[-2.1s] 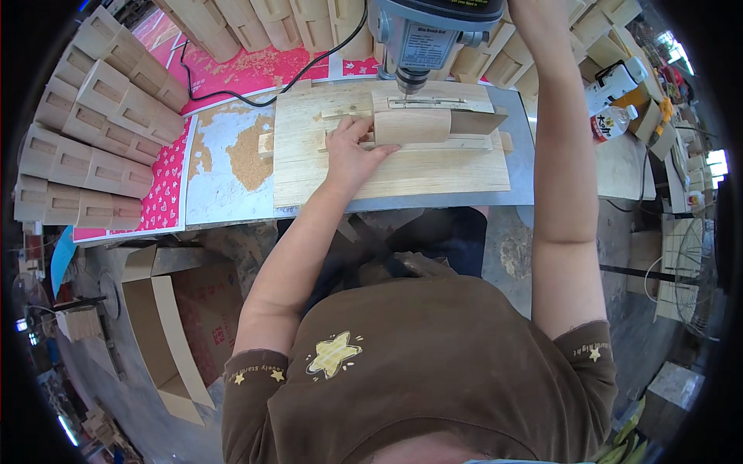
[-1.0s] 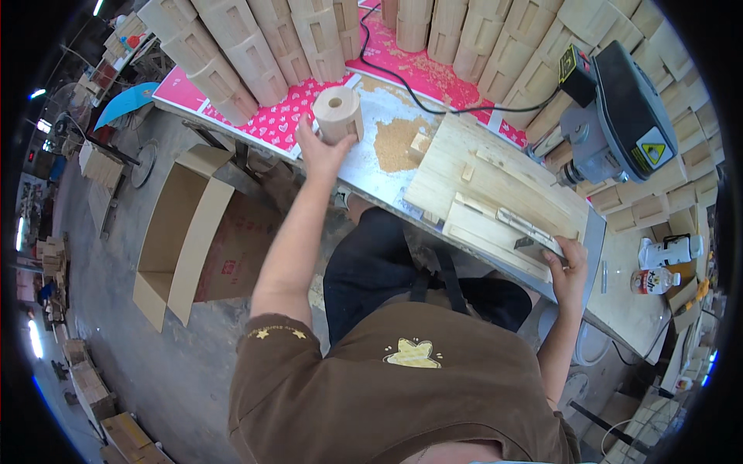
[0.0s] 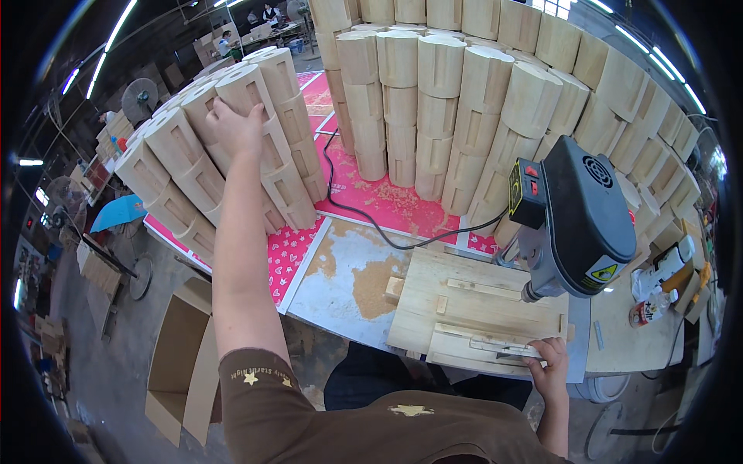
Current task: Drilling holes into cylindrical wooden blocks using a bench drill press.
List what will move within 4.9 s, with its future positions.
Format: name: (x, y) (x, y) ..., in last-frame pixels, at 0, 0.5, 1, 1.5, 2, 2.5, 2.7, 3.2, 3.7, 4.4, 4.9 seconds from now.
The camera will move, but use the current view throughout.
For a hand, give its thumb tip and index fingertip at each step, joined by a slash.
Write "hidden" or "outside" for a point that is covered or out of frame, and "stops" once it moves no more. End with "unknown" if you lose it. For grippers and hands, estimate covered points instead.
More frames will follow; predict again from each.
slotted cylindrical wooden block: (334, 14) (339, 5) (330, 6) (373, 106) (426, 330) (446, 333) (477, 330) (507, 308) (491, 302) stops
wooden drilling jig with guide strip: (505, 354) (509, 362) (506, 366) (501, 362) (510, 336) (517, 340) (520, 337) (541, 318) (536, 314) stops
drill press feed lever with red knob: (630, 217) (630, 217) (630, 217) (630, 217) hidden hidden hidden hidden hidden (588, 302) (610, 291)
left hand: (264, 104)/(228, 102) (354, 11)/(312, 4) (348, 15)/(299, 13) (372, 134)/(335, 75) (415, 327)/(422, 306) (447, 319)/(445, 307) (469, 313)/(459, 291) (482, 344)/(477, 307) (466, 326)/(465, 295) stops
right hand: (526, 362)/(533, 347) (523, 368)/(535, 354) (522, 376)/(530, 363) (519, 371)/(528, 356) (531, 342)/(536, 323) (533, 343)/(539, 326) (531, 341)/(535, 324) (544, 322)/(551, 304) (578, 288)/(587, 273) (574, 319)/(574, 312) (608, 274)/(606, 287)

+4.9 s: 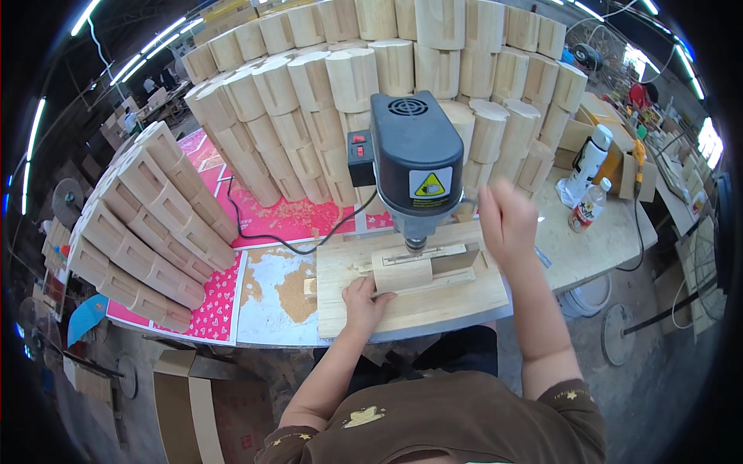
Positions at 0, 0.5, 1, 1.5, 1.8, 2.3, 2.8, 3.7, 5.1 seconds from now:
slotted cylindrical wooden block: (402, 269) (420, 260) (423, 263) (422, 262) (393, 271) (375, 295) (413, 274) (400, 265) (424, 260)
wooden drilling jig with guide strip: (450, 262) (468, 251) (465, 257) (470, 254) (453, 261) (442, 281) (455, 267) (449, 259) (472, 254)
drill press feed lever with red knob: (478, 202) (490, 189) (481, 219) (484, 145) hidden hidden hidden hidden (495, 164)
left hand: (394, 297)/(381, 272) (409, 288)/(395, 261) (411, 291)/(398, 264) (409, 288)/(396, 268) (380, 293)/(370, 276) (356, 280)/(352, 296) (409, 307)/(385, 276) (388, 297)/(374, 266) (405, 294)/(394, 262)
right hand: (478, 189)/(486, 202) (484, 186)/(480, 193) (470, 245)/(468, 240) (463, 161)/(463, 158) (464, 259)/(465, 246) (456, 277)/(456, 261) (461, 268)/(456, 241) (468, 108)/(458, 115) (477, 153)/(477, 156)

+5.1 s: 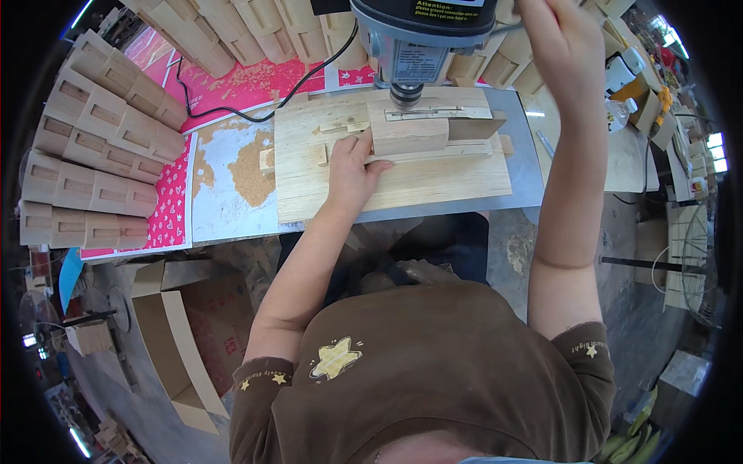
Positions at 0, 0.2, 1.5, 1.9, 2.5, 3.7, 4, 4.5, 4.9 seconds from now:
slotted cylindrical wooden block: (409, 128) (403, 129) (320, 161) (253, 187) (380, 180) (382, 131) (384, 129) (413, 126) (407, 128)
wooden drilling jig with guide strip: (470, 128) (465, 128) (447, 153) (421, 180) (441, 171) (445, 128) (447, 127) (473, 127) (467, 127)
drill press feed lever with red knob: (513, 27) (488, 67) hidden hidden hidden (498, 46) (477, 77) (479, 72) (480, 66)
left hand: (383, 168)/(369, 128) (383, 168)/(370, 127) (307, 183)/(292, 165) (217, 185)/(232, 184) (351, 174)/(349, 185) (363, 170)/(344, 137) (365, 169)/(346, 135) (386, 165)/(370, 129) (386, 166)/(371, 128)
right hand: outside (497, 87)/(490, 88) (473, 156)/(473, 136) (448, 182)/(446, 163) (451, 172)/(449, 153) (521, 10)/(514, 11) (472, 112)/(465, 96) outside (501, 85)/(492, 84)

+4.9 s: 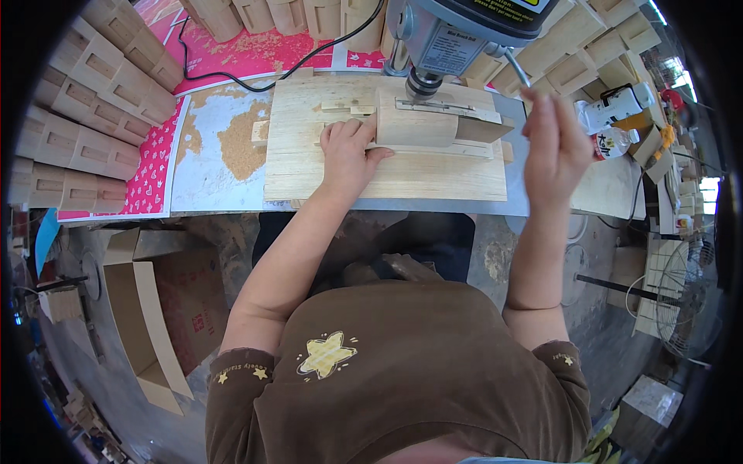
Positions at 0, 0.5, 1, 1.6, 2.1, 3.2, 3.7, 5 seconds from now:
slotted cylindrical wooden block: (417, 119) (417, 119) (419, 118) (295, 164) (127, 155) hidden hidden (140, 139)
wooden drilling jig with guide strip: (477, 130) (478, 129) (480, 130) (416, 172) (431, 175) (429, 180) (431, 186) (439, 161)
drill press feed lever with red knob: (520, 72) (528, 71) hidden hidden hidden outside outside hidden
left hand: (387, 154)/(380, 113) (386, 154)/(377, 113) (398, 148)/(386, 122) (259, 191)/(254, 159) (134, 151)/(131, 141) unknown
right hand: (530, 95)/(520, 92) (546, 75)/(534, 69) (501, 70)/(500, 68) (454, 185)/(447, 164) (471, 192)/(469, 173) (462, 198)/(467, 182) (451, 203)/(456, 182) (469, 165)/(466, 147)

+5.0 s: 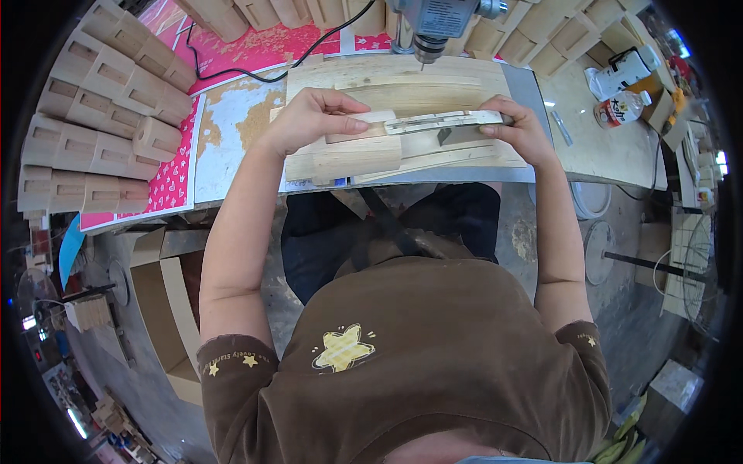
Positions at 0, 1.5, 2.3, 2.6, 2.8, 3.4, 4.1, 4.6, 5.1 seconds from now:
slotted cylindrical wooden block: (358, 146) (404, 92) (391, 96) (425, 94) (417, 95) (418, 93) (379, 108) (345, 131) (399, 114)
wooden drilling jig with guide strip: (453, 130) (469, 96) (457, 97) (487, 98) (480, 96) (481, 97) (464, 104) (452, 125) (458, 118)
left hand: (364, 125)/(364, 113) (386, 131)/(365, 94) (378, 133)/(360, 97) (408, 129)/(389, 93) (406, 130)/(385, 93) (402, 130)/(381, 94) (356, 134)/(346, 114) (314, 114)/(315, 135) (386, 129)/(363, 120)
right hand: (482, 131)/(477, 114) outside (536, 23)/(532, 29) outside outside/(532, 10) (528, 12)/(527, 16) (481, 101)/(483, 86) (472, 122)/(474, 106) (458, 116)/(460, 98)

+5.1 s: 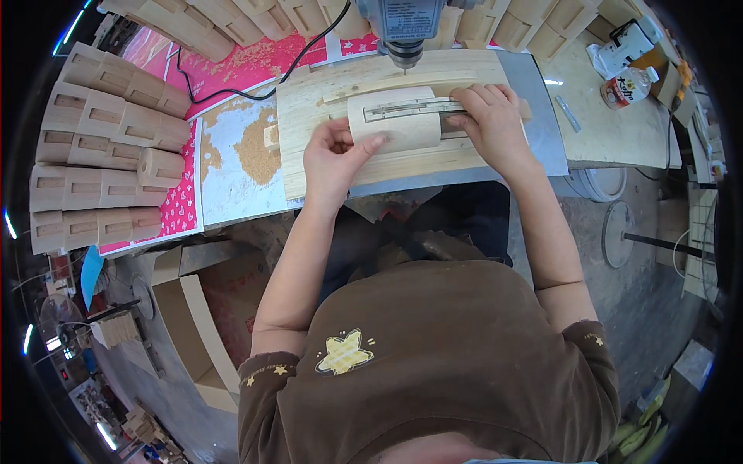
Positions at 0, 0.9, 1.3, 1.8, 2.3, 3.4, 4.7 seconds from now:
slotted cylindrical wooden block: (394, 121) (390, 98) (386, 99) (389, 98) (410, 94) (412, 96) (388, 98)
wooden drilling jig with guide strip: (455, 119) (462, 92) (457, 93) (460, 92) (478, 91) (472, 93) (448, 93)
left hand: (380, 139)/(357, 132) (374, 139)/(355, 102) (372, 140)/(354, 103) (378, 139)/(361, 103) (396, 136)/(378, 101) (391, 134)/(375, 107) (381, 140)/(347, 100)

